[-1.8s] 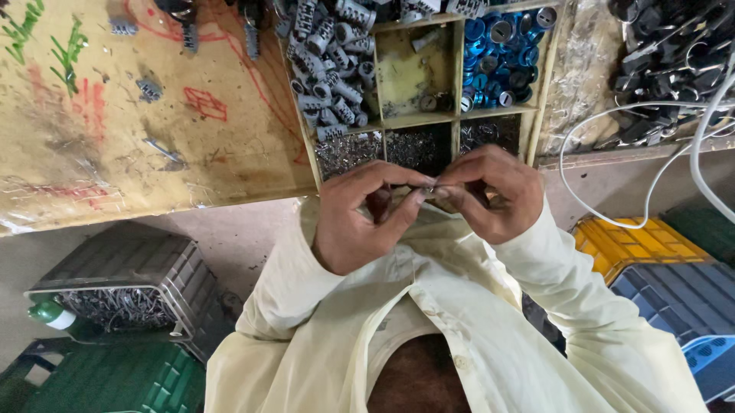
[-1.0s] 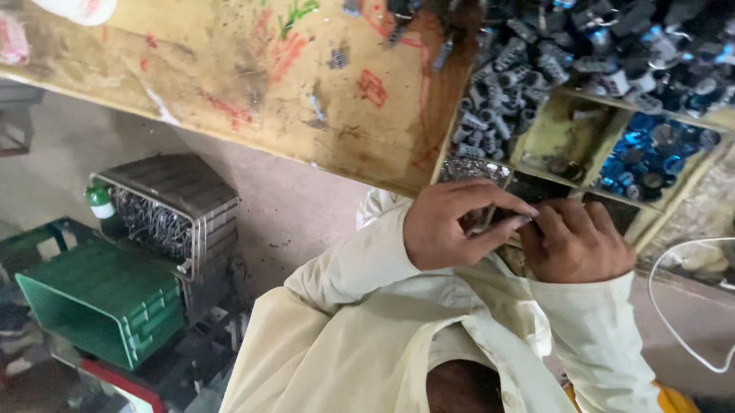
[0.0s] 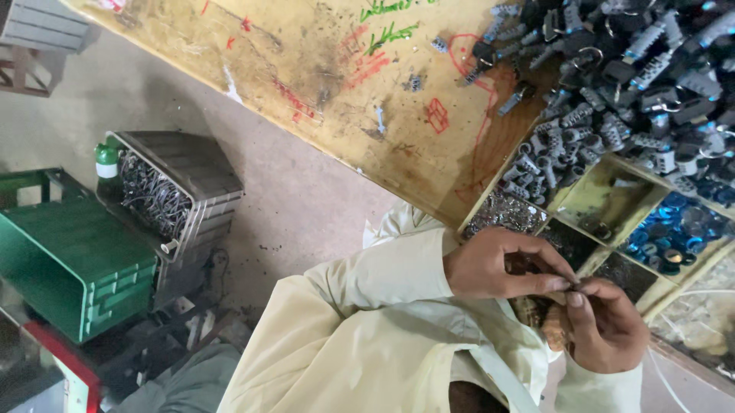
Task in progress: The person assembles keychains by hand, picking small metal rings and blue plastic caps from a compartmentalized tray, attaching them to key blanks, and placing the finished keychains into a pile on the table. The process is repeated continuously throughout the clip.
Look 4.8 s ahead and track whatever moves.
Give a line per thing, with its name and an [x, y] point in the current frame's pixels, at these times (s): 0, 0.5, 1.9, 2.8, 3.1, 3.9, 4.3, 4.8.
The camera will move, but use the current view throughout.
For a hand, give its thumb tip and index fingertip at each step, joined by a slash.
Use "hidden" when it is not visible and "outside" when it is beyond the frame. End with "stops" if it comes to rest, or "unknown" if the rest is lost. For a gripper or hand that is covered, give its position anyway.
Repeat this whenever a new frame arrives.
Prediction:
small dark metal lock disc: [573, 287] [566, 295] [561, 291] [600, 305] [593, 299] [585, 291] stops
left hand: [557, 289]/[564, 282] [560, 290]/[568, 285] [553, 291]/[562, 287] [587, 304]/[596, 300] [578, 301]/[589, 291] [575, 295]/[588, 283] [568, 290]/[576, 284] [571, 298]/[579, 289]
right hand: [576, 299]/[579, 296] [571, 309]/[571, 302] [614, 292]/[626, 293] [619, 304]/[636, 302] [626, 296]/[632, 285] [528, 313]/[545, 302] [527, 323]/[537, 300] [617, 294]/[627, 292]

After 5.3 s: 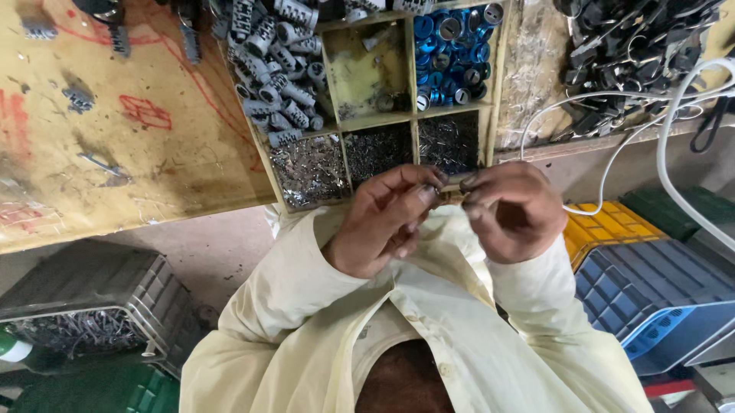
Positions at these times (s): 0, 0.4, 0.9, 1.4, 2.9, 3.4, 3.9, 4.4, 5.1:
grey lock cylinder: hidden hidden hidden hidden [391, 199] [364, 219] [410, 215] [419, 201] [386, 209]
shiny blue cap: hidden hidden hidden hidden hidden hidden hidden [459, 97] [402, 200]
small dark metal lock disc: [436, 189] [434, 180] [410, 185] [335, 228] hidden hidden hidden hidden hidden
left hand: [425, 195]/[437, 188] [419, 186]/[431, 185] [403, 194]/[413, 186] [333, 232]/[339, 222] [385, 219]/[372, 199] [367, 225]/[373, 203] [404, 230]/[412, 205] [407, 216]/[421, 184] [376, 221]/[384, 190]
right hand: [461, 196]/[478, 188] [439, 185]/[462, 179] [415, 189]/[430, 191] [364, 239]/[338, 219] [414, 204]/[401, 192] [420, 167]/[415, 164] [461, 70]/[472, 59] [466, 103]/[483, 98] [419, 202]/[427, 189]

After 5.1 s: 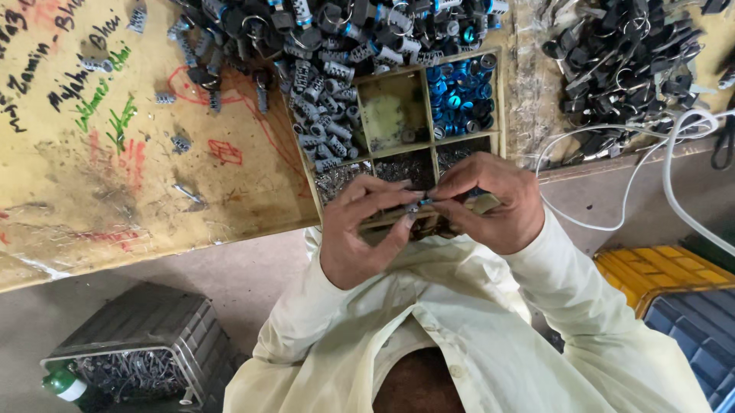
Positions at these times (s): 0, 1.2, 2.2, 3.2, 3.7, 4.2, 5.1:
pair of black-headed keys on a ring: hidden [449, 206] [427, 219] [533, 115] stops
grey lock cylinder: [412, 208] [429, 221] [403, 226] [541, 82] stops
shiny blue cap: [425, 203] hidden [419, 224] [535, 94] stops
left hand: [404, 222]/[410, 196] [429, 233]/[437, 217] [411, 246]/[395, 218] [362, 210]/[355, 200] [364, 227]/[361, 215] [354, 226]/[357, 208] [390, 210]/[390, 194]
right hand: [439, 206]/[445, 194] [475, 224]/[485, 206] [433, 232]/[441, 216] [401, 196]/[397, 188] [406, 192]/[407, 188] [406, 198]/[410, 186] [422, 203]/[425, 189]

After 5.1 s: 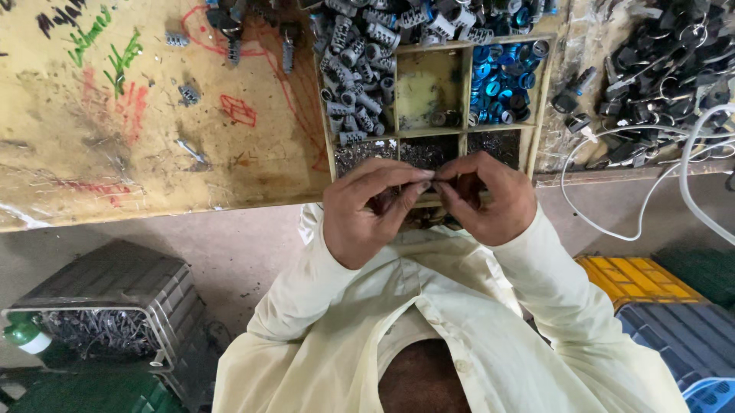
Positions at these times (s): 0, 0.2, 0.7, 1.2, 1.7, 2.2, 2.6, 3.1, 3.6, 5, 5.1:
small dark metal lock disc: [428, 181] [421, 180] [431, 186] [437, 184] [442, 192] [442, 196] [432, 203] [428, 204] [428, 221] [432, 182] [427, 179]
left hand: [417, 191]/[420, 174] [413, 186]/[415, 171] [420, 193]/[427, 178] [423, 190]/[429, 178] [428, 195]/[436, 184] [428, 202]/[435, 188] [422, 210]/[430, 197] [419, 208]/[424, 197] [419, 227]/[427, 214] [413, 186]/[420, 179] [409, 185]/[415, 178]
right hand: [444, 188]/[450, 174] [440, 187]/[445, 169] [445, 196]/[455, 182] [463, 187]/[459, 180] [461, 202]/[461, 191] [455, 203]/[447, 199] [448, 213]/[447, 200] [444, 213]/[452, 196] [492, 166]/[503, 153] [449, 206]/[473, 200] [445, 203]/[461, 197]

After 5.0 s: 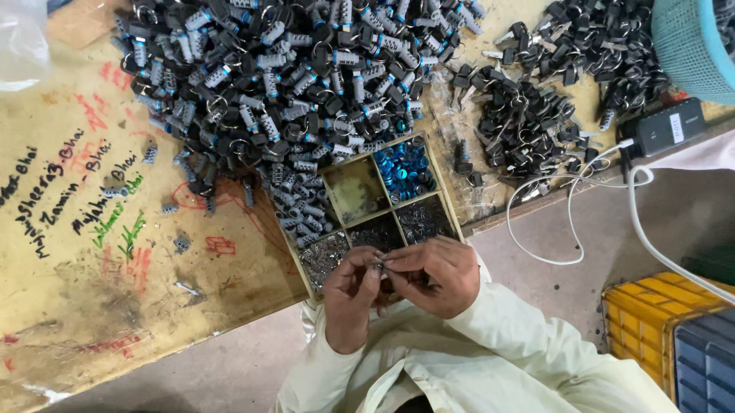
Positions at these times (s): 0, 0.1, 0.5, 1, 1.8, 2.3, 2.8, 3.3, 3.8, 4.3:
small dark metal lock disc: [379, 263] [375, 262] [368, 265] [340, 269] [341, 276] [370, 278] [374, 275] hidden hidden hidden
left hand: [373, 271]/[378, 263] [370, 270]/[374, 264] [361, 279]/[361, 270] [331, 272]/[336, 267] [343, 285]/[343, 275] [362, 281]/[361, 276] [374, 285]/[363, 279] [376, 276]/[366, 265] [371, 286]/[368, 267] [383, 280]/[381, 257]
right hand: [392, 276]/[400, 266] [388, 275]/[393, 267] [400, 269]/[384, 264] [371, 286]/[361, 266] [356, 210]/[347, 198] [389, 272]/[388, 261] [394, 273]/[388, 261] [392, 267]/[378, 256] [412, 191]/[413, 188] [405, 264]/[403, 251]

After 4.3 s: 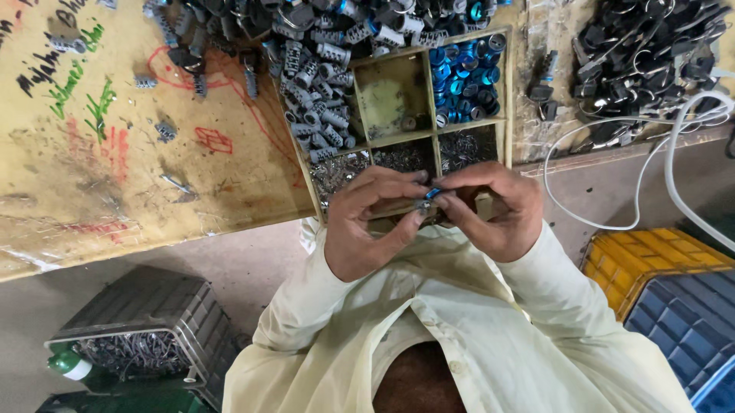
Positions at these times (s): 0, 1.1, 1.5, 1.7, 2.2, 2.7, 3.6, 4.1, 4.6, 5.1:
pair of black-headed keys on a ring: [543, 101] [543, 101] [527, 109] [539, 128] [451, 208] [404, 232] hidden hidden hidden hidden
grey lock cylinder: [550, 64] [550, 64] [527, 95] [516, 109] [460, 154] [405, 207] hidden hidden hidden hidden
grey lock cylinder: [423, 206] [431, 221] [431, 220] [411, 213] [397, 218] [369, 255] hidden hidden hidden hidden
shiny blue cap: [432, 194] [440, 220] [441, 220] [419, 213] [411, 216] [384, 252] hidden hidden hidden hidden
left hand: [416, 217]/[421, 188] [433, 230]/[439, 206] [430, 233]/[436, 210] [413, 224]/[420, 201] [407, 230]/[406, 207] [380, 263]/[377, 248] [370, 231]/[357, 213] [363, 229]/[353, 214] [361, 217]/[356, 209] [377, 232]/[375, 217]
right hand: [444, 198]/[448, 183] [520, 167]/[544, 151] [530, 99]/[536, 80] [541, 137]/[563, 120] [465, 210]/[461, 200] [423, 255]/[412, 242] [436, 111]/[459, 37] [418, 196]/[422, 188] [408, 206]/[399, 196] [407, 207]/[407, 193]

